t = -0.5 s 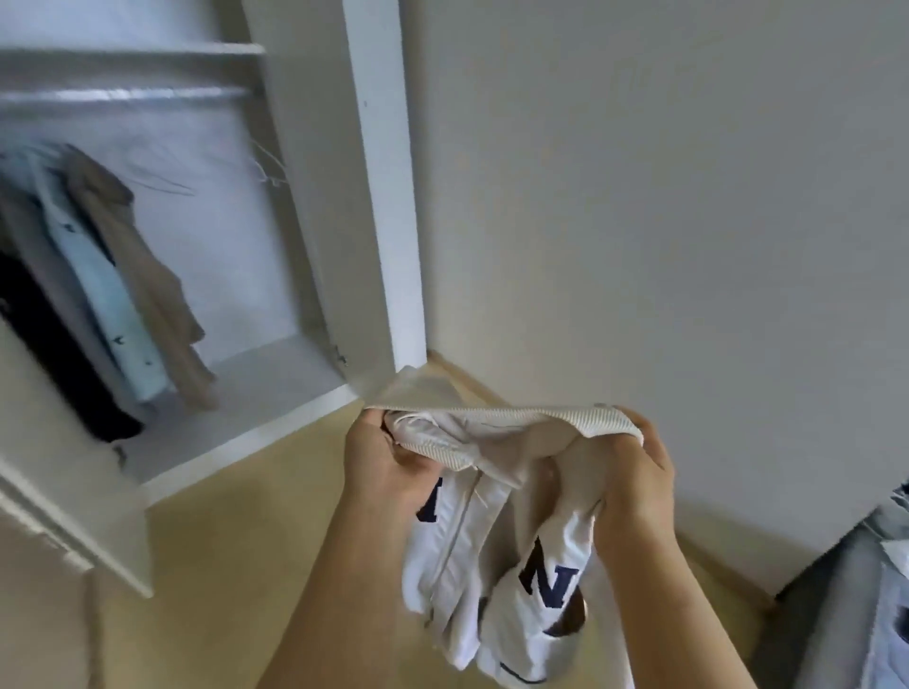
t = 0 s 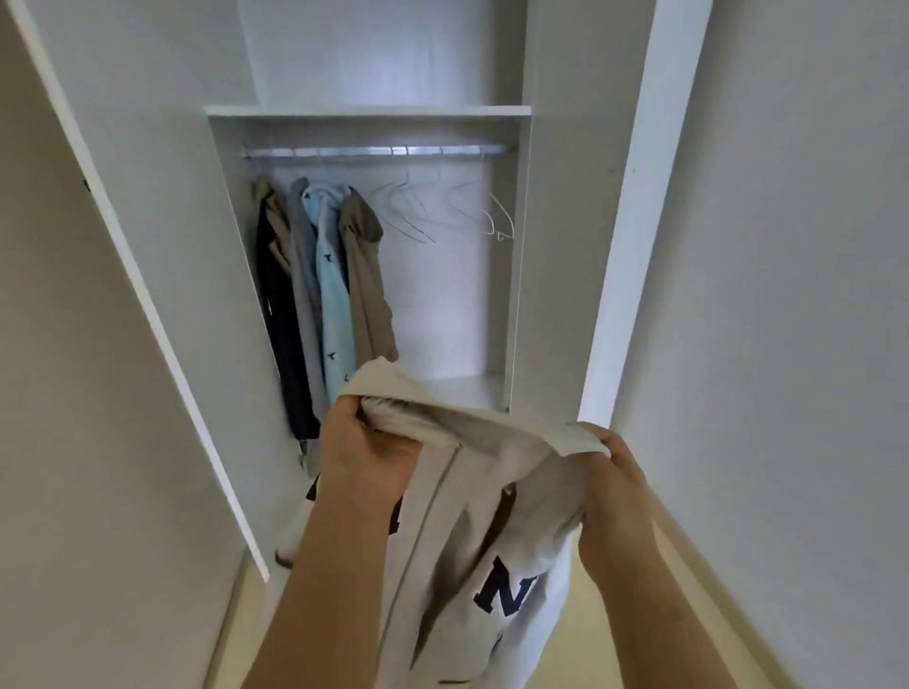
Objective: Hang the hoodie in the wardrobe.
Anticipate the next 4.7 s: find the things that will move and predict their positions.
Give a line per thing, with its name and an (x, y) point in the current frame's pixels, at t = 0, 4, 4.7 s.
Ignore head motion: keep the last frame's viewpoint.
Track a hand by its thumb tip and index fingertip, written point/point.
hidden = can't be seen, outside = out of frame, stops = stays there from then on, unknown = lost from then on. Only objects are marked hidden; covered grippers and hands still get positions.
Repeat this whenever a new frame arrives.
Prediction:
cream hoodie with dark letters: (454, 526) (407, 307) (412, 331)
white wire hanger: hidden (468, 284) (489, 297)
left hand: (380, 376)/(390, 359) (390, 246)/(397, 245) (389, 233)/(393, 249)
right hand: (576, 462)/(563, 432) (484, 265)/(488, 275) (503, 281)/(513, 290)

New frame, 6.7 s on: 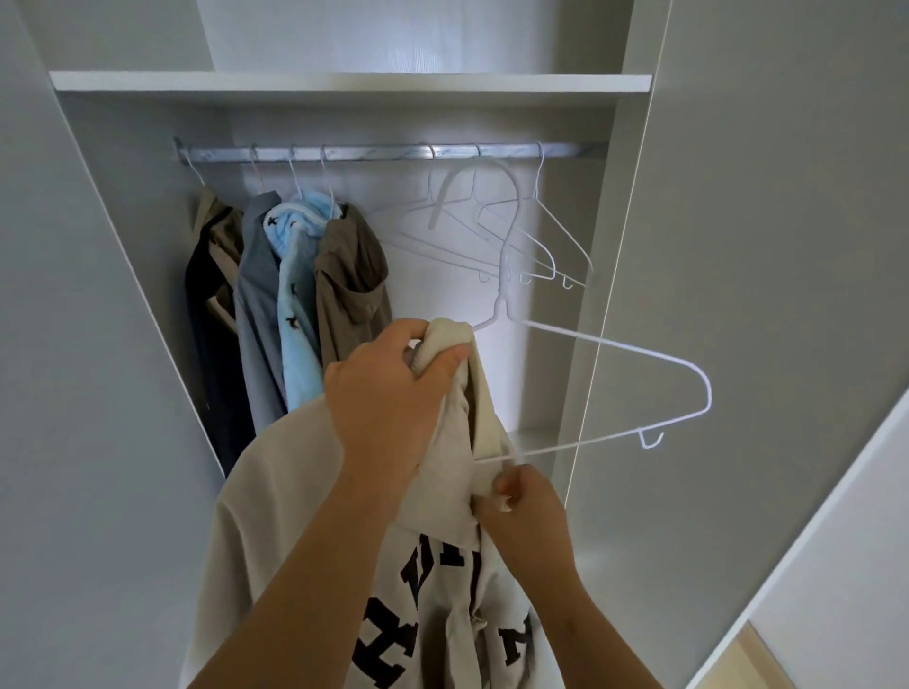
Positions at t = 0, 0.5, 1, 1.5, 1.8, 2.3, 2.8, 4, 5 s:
cream hoodie with dark letters: (412, 547) (360, 527) (358, 542) (369, 563) (367, 545) (388, 534) (413, 545) (396, 523) (382, 545)
white wire hanger: (504, 355) (451, 318) (323, 355) (350, 420) (368, 386) (394, 364) (451, 385) (387, 367) (374, 386)
left hand: (458, 332)/(436, 323) (407, 313)/(387, 311) (286, 358)/(234, 369) (305, 427)/(261, 435) (335, 394)/(300, 407) (361, 391)/(316, 404) (410, 408)/(381, 423) (344, 333)/(326, 391) (333, 351)/(298, 407)
right hand: (471, 493)/(491, 488) (464, 495)/(460, 506) (513, 442)/(498, 451) (527, 419)/(518, 438) (455, 400)/(437, 407) (527, 359)/(518, 358) (504, 368)/(506, 433) (570, 429)/(591, 413) (504, 393)/(489, 436)

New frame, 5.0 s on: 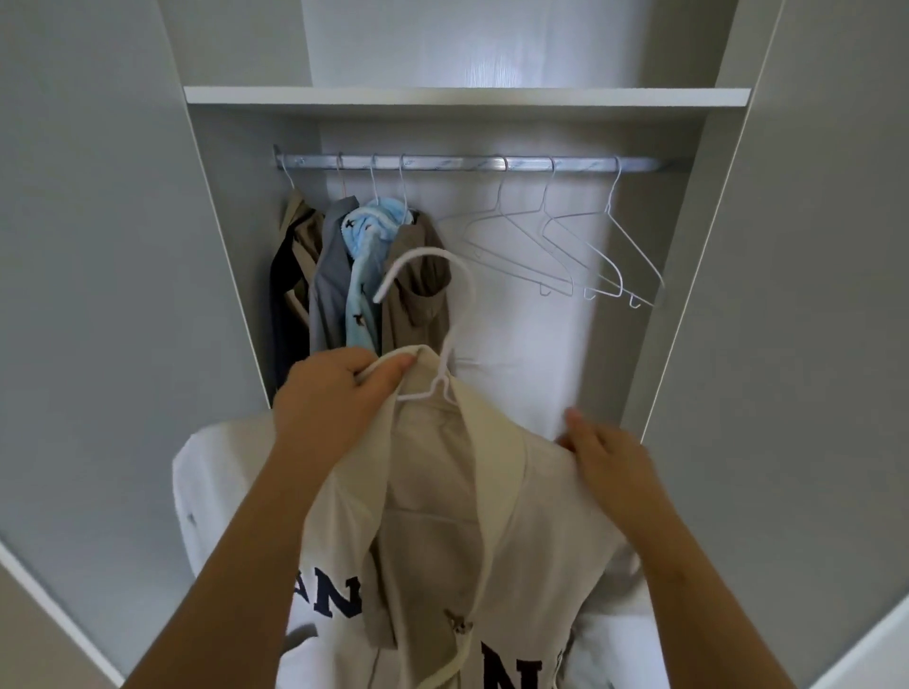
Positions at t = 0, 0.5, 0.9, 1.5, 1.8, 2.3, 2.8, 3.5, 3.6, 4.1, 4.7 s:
cream hoodie with dark letters: (433, 540) (473, 550) (514, 562) (512, 450) (490, 374) (489, 317) (468, 322) (448, 352) (443, 370) stops
white wire hanger: (442, 384) (520, 421) (576, 434) (505, 316) (474, 244) (458, 172) (446, 186) (444, 189) (444, 189) (444, 189) hidden
brown hooded jacket: (416, 291) (416, 291) (416, 291) (416, 291) (347, 172) (369, 207) (408, 226) (405, 264) (404, 269) (404, 307) (404, 307)
left hand: (404, 348)/(367, 397) (452, 370)/(451, 415) (448, 408)/(465, 411) (417, 317)/(424, 313) (396, 258)/(402, 254) (392, 223)/(398, 228) (407, 257)/(418, 243) (398, 266)/(393, 245) (393, 271)/(389, 253) (403, 351)/(407, 344) (445, 616)/(455, 609)
right hand: (565, 406)/(545, 447) (506, 425)/(553, 467) (562, 441)/(592, 489) (502, 339)/(497, 358) (470, 268)/(468, 283) (453, 197)/(448, 202) (440, 212)/(447, 216) (429, 249)/(441, 243) (426, 260)/(438, 257) (428, 357)/(449, 347) (485, 673)/(484, 674)

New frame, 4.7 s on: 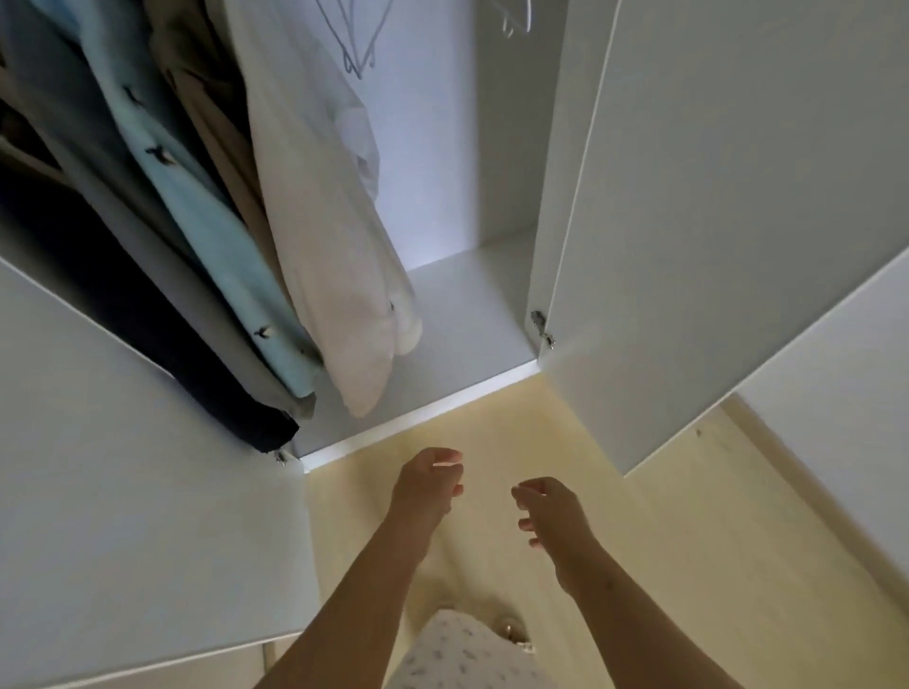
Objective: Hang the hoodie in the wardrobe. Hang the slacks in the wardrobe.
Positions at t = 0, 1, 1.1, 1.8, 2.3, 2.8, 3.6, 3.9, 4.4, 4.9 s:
left hand: (456, 466)/(464, 456) outside outside unknown
right hand: (512, 491)/(512, 493) outside outside unknown

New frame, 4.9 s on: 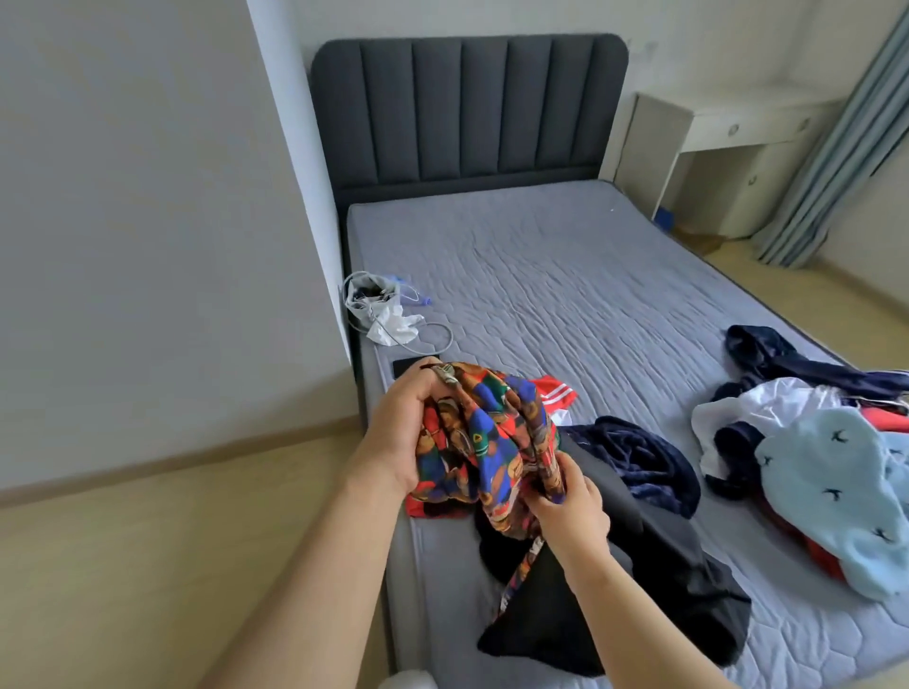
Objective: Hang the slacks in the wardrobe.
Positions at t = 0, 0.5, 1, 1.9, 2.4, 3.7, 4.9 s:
black garment with colorful bear print: (561, 526) (530, 492) (544, 508) (502, 456) (488, 482) (491, 446) (482, 451)
left hand: (460, 393)/(474, 384) (447, 406)/(442, 410) (500, 424)/(506, 431) (504, 399)/(487, 339) (447, 347)/(458, 342) (488, 351)/(492, 344) (471, 353)/(473, 325)
right hand: (528, 484)/(547, 453) (603, 398)/(585, 384) (583, 329)/(595, 374) (538, 391)/(533, 388) (561, 377)/(576, 353) (551, 288)/(552, 303) (501, 395)/(523, 341)

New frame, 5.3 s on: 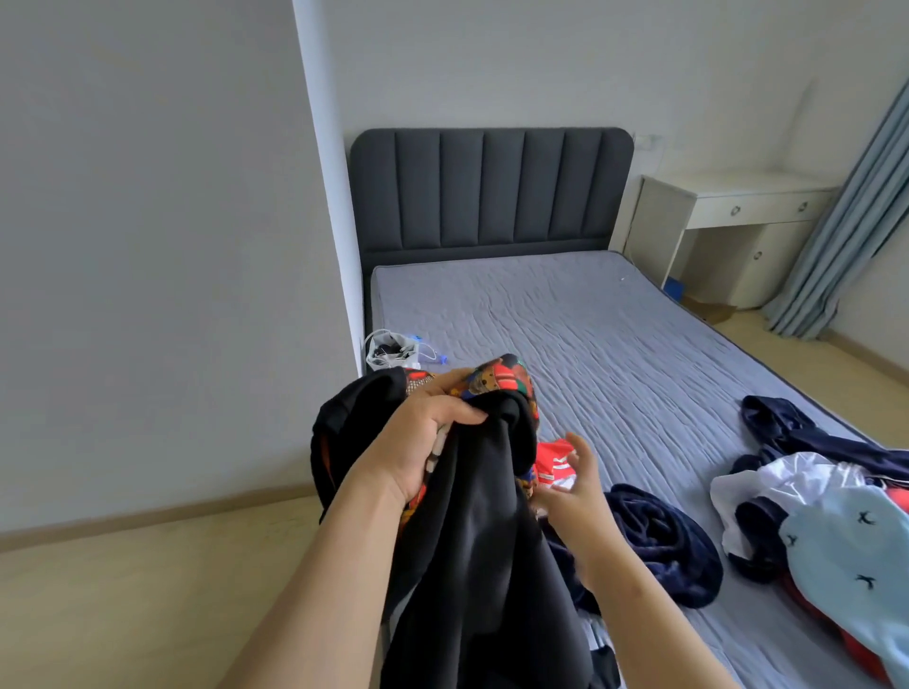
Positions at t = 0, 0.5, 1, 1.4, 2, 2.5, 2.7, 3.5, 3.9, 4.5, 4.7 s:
black garment with colorful bear print: (476, 526) (493, 518) (492, 533) (485, 552) (446, 574) (443, 499) (446, 511) (436, 484) (419, 416) (419, 533) (423, 542)
left hand: (487, 426)/(512, 378) (442, 429)/(454, 423) (471, 451)/(493, 419) (472, 455)/(500, 441) (434, 463)/(467, 459) (348, 349)/(364, 341) (410, 359)/(419, 347) (414, 358)/(405, 334) (391, 305)/(402, 292) (421, 479)/(424, 443) (424, 484)/(418, 465)
right hand: (519, 493)/(547, 432) (555, 404)/(550, 392) (542, 459)/(531, 443) (516, 439)/(509, 414) (527, 493)/(518, 446) (497, 370)/(493, 360) (451, 374)/(448, 359) (460, 333)/(448, 318) (479, 229)/(469, 212) (456, 398)/(450, 391) (442, 416)/(442, 418)

